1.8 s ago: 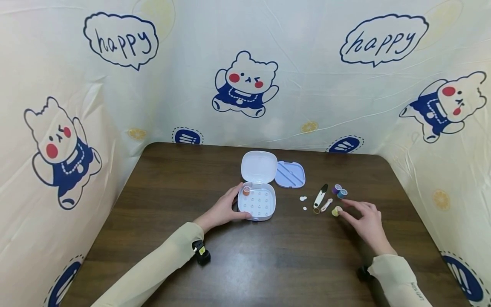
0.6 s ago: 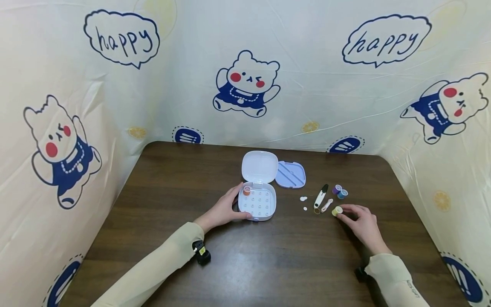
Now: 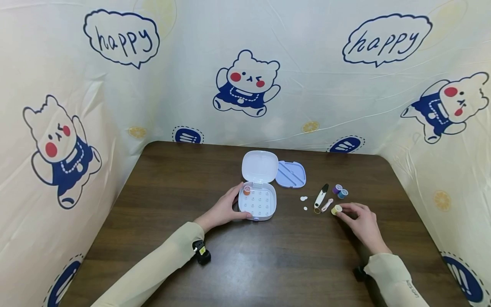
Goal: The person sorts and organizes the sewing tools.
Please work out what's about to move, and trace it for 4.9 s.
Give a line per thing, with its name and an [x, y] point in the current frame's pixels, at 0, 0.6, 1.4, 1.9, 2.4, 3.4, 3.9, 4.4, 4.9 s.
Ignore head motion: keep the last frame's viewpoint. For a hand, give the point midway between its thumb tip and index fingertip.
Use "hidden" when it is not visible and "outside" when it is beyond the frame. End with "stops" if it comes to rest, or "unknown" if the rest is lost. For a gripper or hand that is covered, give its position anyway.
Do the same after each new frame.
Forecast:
yellow thread spool: [336, 210] [332, 208] [322, 205] [312, 202] [305, 199] [287, 194] [278, 192] [270, 191] [263, 192]
right hand: [332, 210] [329, 209] [317, 206] [309, 203] [301, 201] [282, 196] [272, 193] [265, 192] [257, 192]

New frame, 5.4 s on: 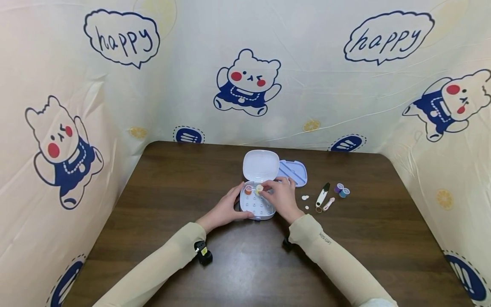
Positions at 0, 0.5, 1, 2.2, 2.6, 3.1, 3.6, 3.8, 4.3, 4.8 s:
right hand: [253, 191] [250, 190] [249, 191] [254, 190] [259, 189] [269, 190] [282, 192] [288, 193] [303, 195] [319, 196]

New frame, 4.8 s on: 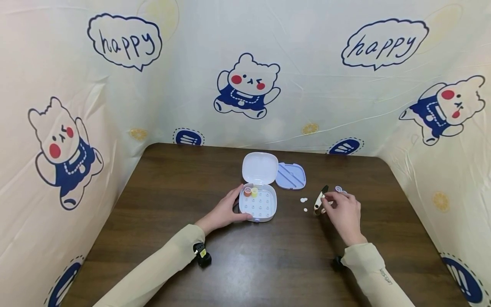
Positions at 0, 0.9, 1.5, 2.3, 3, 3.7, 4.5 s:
right hand: [318, 198] [341, 200] [340, 197] [338, 195] [340, 198] [340, 197] [333, 194]

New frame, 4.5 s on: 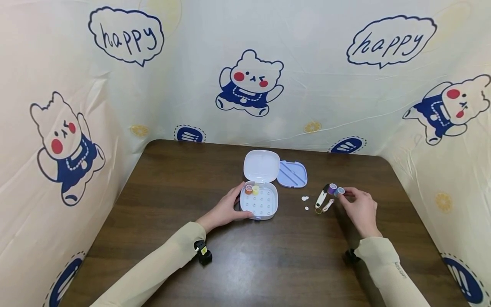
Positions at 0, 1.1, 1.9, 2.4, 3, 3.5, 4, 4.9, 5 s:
blue thread spool: [339, 192] [330, 197] [329, 192] [328, 196] [327, 199] [326, 200] [326, 201] [331, 193] [331, 193]
purple thread spool: [331, 188] [322, 194] [321, 193] [325, 190] stops
right hand: [334, 193] [326, 198] [323, 195] [323, 198] [322, 199] [321, 201] [322, 202] [327, 195] [327, 195]

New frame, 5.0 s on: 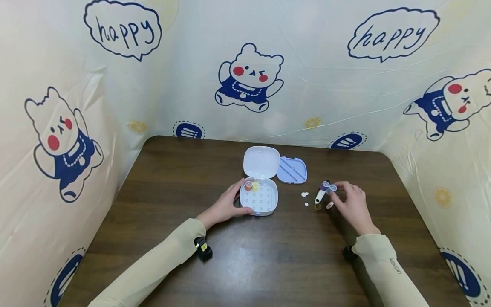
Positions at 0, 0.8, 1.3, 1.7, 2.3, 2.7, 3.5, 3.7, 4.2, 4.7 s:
blue thread spool: [331, 189] [328, 185] [318, 185] [308, 185] [293, 184] [282, 184] [269, 185] [266, 185] [263, 186] [262, 187]
right hand: [327, 191] [323, 188] [313, 187] [302, 187] [288, 186] [277, 185] [263, 186] [261, 187] [258, 188] [257, 188]

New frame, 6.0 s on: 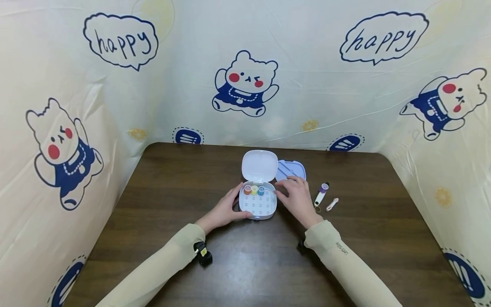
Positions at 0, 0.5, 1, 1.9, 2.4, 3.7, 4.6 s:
purple thread spool: [324, 188] hidden hidden [324, 188] [323, 188] [315, 189] [298, 188]
right hand: [269, 189] [287, 189] [305, 188] [321, 188] [319, 187] [310, 189] [292, 189]

